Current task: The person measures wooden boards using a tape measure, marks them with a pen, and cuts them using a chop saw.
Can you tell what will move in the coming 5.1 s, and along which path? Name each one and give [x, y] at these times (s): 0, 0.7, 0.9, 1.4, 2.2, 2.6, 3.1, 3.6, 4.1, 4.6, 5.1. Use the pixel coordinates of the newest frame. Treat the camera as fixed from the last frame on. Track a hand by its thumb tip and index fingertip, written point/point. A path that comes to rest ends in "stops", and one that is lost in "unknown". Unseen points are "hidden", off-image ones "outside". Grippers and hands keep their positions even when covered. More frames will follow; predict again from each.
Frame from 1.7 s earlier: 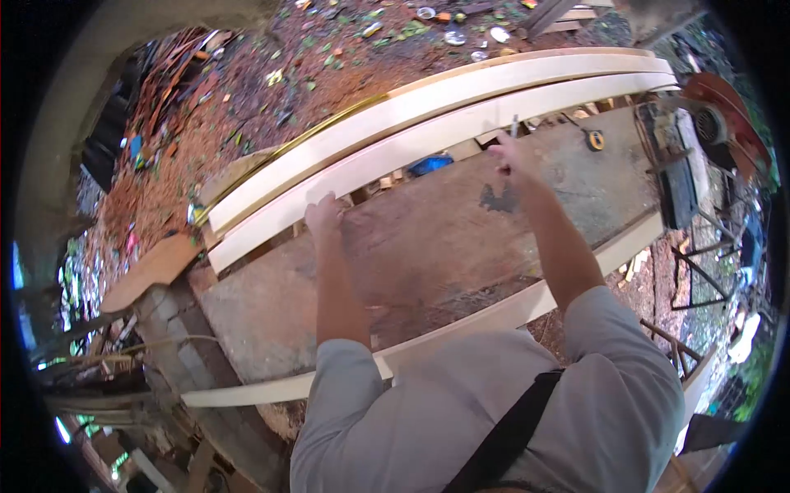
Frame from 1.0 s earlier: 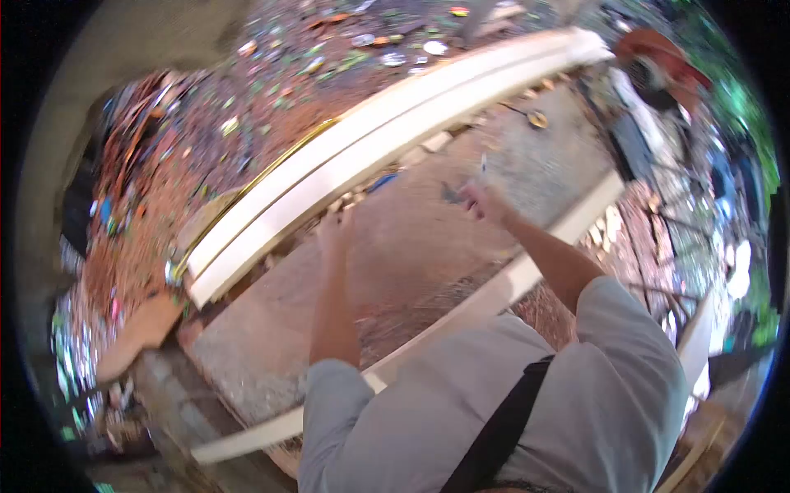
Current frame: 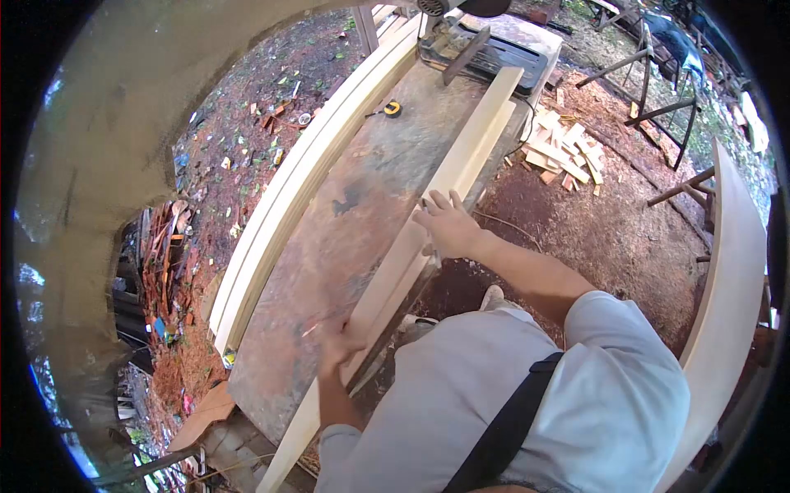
long pale wooden board: [397, 265] [412, 182] [406, 184] [406, 175] [417, 149] [413, 155] [419, 149] [418, 151] [420, 147] [420, 147] [424, 140]
slim pen: [449, 193] [464, 144] [468, 131] [478, 116] [499, 82] [490, 24] outside outside outside outside outside
orange and grey chop saw: [467, 6] [467, 6] [467, 6] [467, 6] [467, 6] outside outside outside [486, 2] [488, 6] [485, 10]
left hand: [366, 339]/[358, 321] [389, 241]/[370, 226] [390, 231]/[366, 213] [396, 213]/[376, 209] [422, 165]/[406, 161] [467, 99]/[446, 103] [469, 96]/[450, 104] [476, 89]/[455, 94] [475, 88]/[457, 94] [475, 86]/[454, 90] [476, 86]/[461, 88]
right hand: [430, 247]/[418, 213] [467, 137]/[455, 123] [467, 124]/[455, 111] [478, 109]/[463, 98] [496, 72]/[485, 71] outside outside outside outside outside outside/[510, 1]

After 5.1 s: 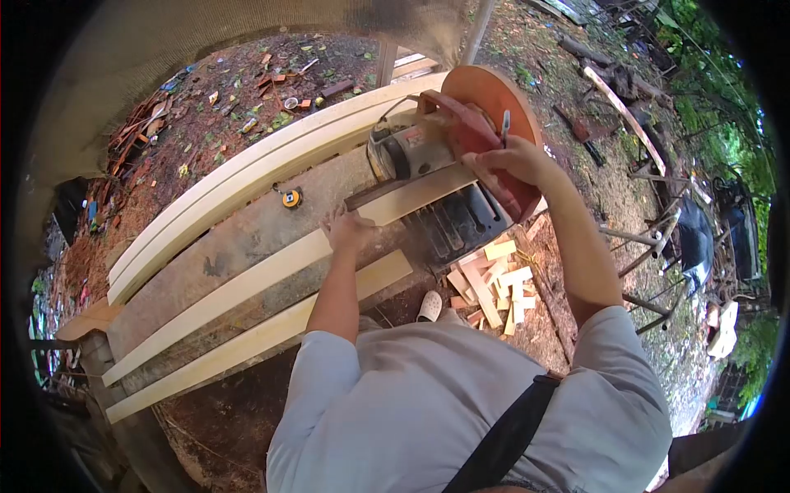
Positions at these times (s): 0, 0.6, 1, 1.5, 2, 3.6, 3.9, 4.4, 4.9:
long pale wooden board: [290, 260] [291, 259] [294, 274] [302, 279] [305, 276] [204, 358] [145, 329] [315, 258] [344, 356]
slim pen: [505, 127] [518, 154] [678, 151] [482, 180] hidden hidden hidden hidden hidden
orange and grey chop saw: [467, 136] [470, 122] [455, 72] stops
small pale wood offcut: hidden hidden [476, 168] [476, 168] [528, 230] hidden hidden hidden hidden
left hand: [378, 231]/[365, 220] [380, 235]/[352, 217] [378, 257]/[354, 247] [402, 276]/[379, 261] [389, 251]/[390, 250] [135, 428]/[138, 396] [156, 388]/[167, 380] [323, 339]/[317, 360] [372, 350]/[336, 362]
right hand: [480, 159]/[484, 159] [496, 146]/[512, 133] [657, 101]/[643, 86] [482, 180]/[486, 171] [531, 232]/[528, 228] [567, 256]/[569, 256] [619, 211]/[615, 211] [680, 169]/[673, 155] [593, 197]/[581, 197]

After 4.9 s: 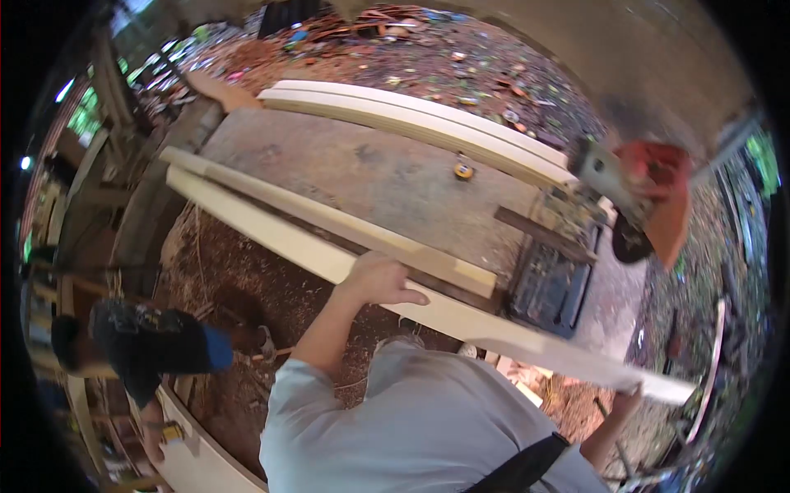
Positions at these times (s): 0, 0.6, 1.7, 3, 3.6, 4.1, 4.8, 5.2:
long pale wooden board: [389, 293] [378, 231] [357, 197] stops
yellow and black tape measure: [464, 170] [464, 170] [468, 245] [467, 282] [498, 299] [507, 297] [371, 201] [376, 198]
left hand: [425, 300]/[391, 283] [399, 214]/[389, 216] [462, 243]/[459, 243] [343, 215]/[345, 210] [377, 218]/[379, 219] [261, 165]/[263, 170] [352, 357]/[348, 360] [318, 304]/[320, 308]
right hand: [640, 384]/[633, 376] [556, 327]/[549, 321] [469, 233]/[467, 232] [454, 284]/[456, 285] [488, 298]/[492, 305] [491, 286]/[497, 295] [341, 192]/[348, 197] [347, 189]/[353, 192]

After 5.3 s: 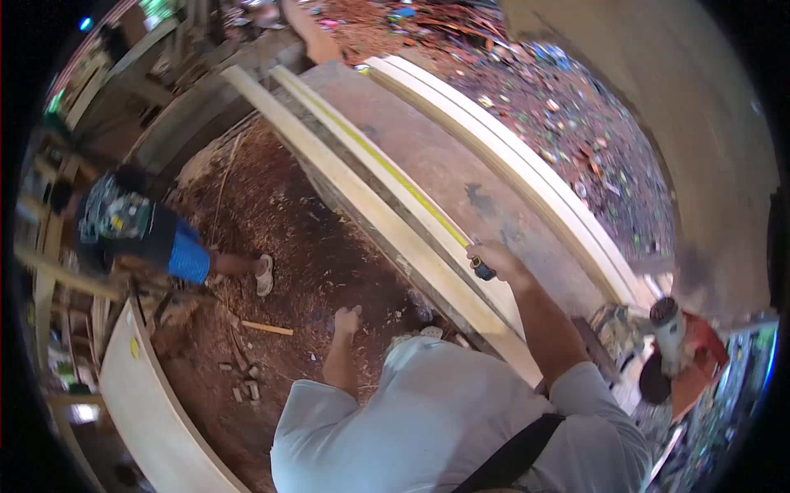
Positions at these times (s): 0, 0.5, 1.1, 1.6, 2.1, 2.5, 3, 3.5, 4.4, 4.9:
yellow and black tape measure: [483, 267] [535, 377] [597, 439] [592, 438] [605, 445] stops
slim pen: hidden hidden [601, 434] [597, 434] [593, 423] [589, 413] [581, 393] [581, 391] [579, 393] [602, 438]
left hand: [359, 310]/[358, 316] [429, 233]/[421, 238] [560, 351]/[548, 335] [558, 385]/[556, 379] [546, 407]/[540, 400] [538, 404]/[531, 396] [544, 406]/[536, 398] stops
right hand: [469, 251]/[471, 256] [537, 379]/[536, 372] [595, 440]/[599, 435] [594, 437]/[596, 435] [613, 446]/[604, 446] [580, 406]/[574, 402] [573, 390]/[570, 389] [572, 389]/[569, 389] [571, 388]/[568, 387] [601, 428]/[606, 429]

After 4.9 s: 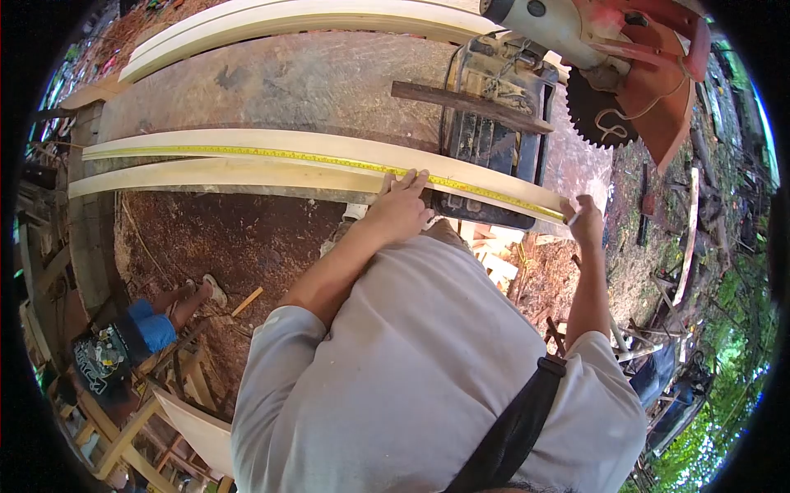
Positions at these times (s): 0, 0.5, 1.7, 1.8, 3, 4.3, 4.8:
long pale wooden board: [327, 148] [327, 148] [327, 148] [327, 148] [323, 143] [350, 116] [341, 113]
yellow and black tape measure: [575, 219] [570, 218] [393, 213] [384, 208] [331, 56] stops
slim pen: [575, 216] hidden [391, 207] [383, 200] [539, 220] hidden hidden
left hand: [430, 215]/[412, 215] [354, 172]/[348, 170] [238, 119]/[247, 121] [263, 123]/[277, 123] [276, 127]/[258, 132] [359, 97]/[325, 105] [394, 131]/[386, 108]
right hand: [565, 203]/[575, 201] [561, 218]/[567, 214] [373, 213]/[389, 212] [360, 206]/[377, 199] [554, 203]/[551, 206] [583, 177]/[577, 178] unknown

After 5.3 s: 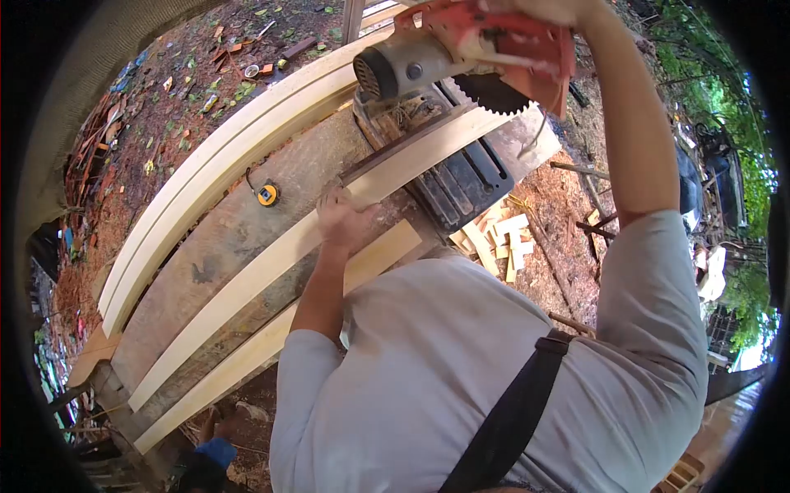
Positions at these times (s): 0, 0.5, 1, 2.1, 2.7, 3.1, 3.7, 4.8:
long pale wooden board: [315, 228] [313, 230] [315, 228] [312, 231] [312, 233] [314, 232] [312, 233] [285, 261]
slim pen: hidden [533, 53] [534, 59] [538, 76] hidden hidden [547, 86] hidden
orange and grey chop saw: [473, 65] [478, 89] [478, 94] [476, 102] [476, 99] [476, 103] [476, 106] [465, 58]

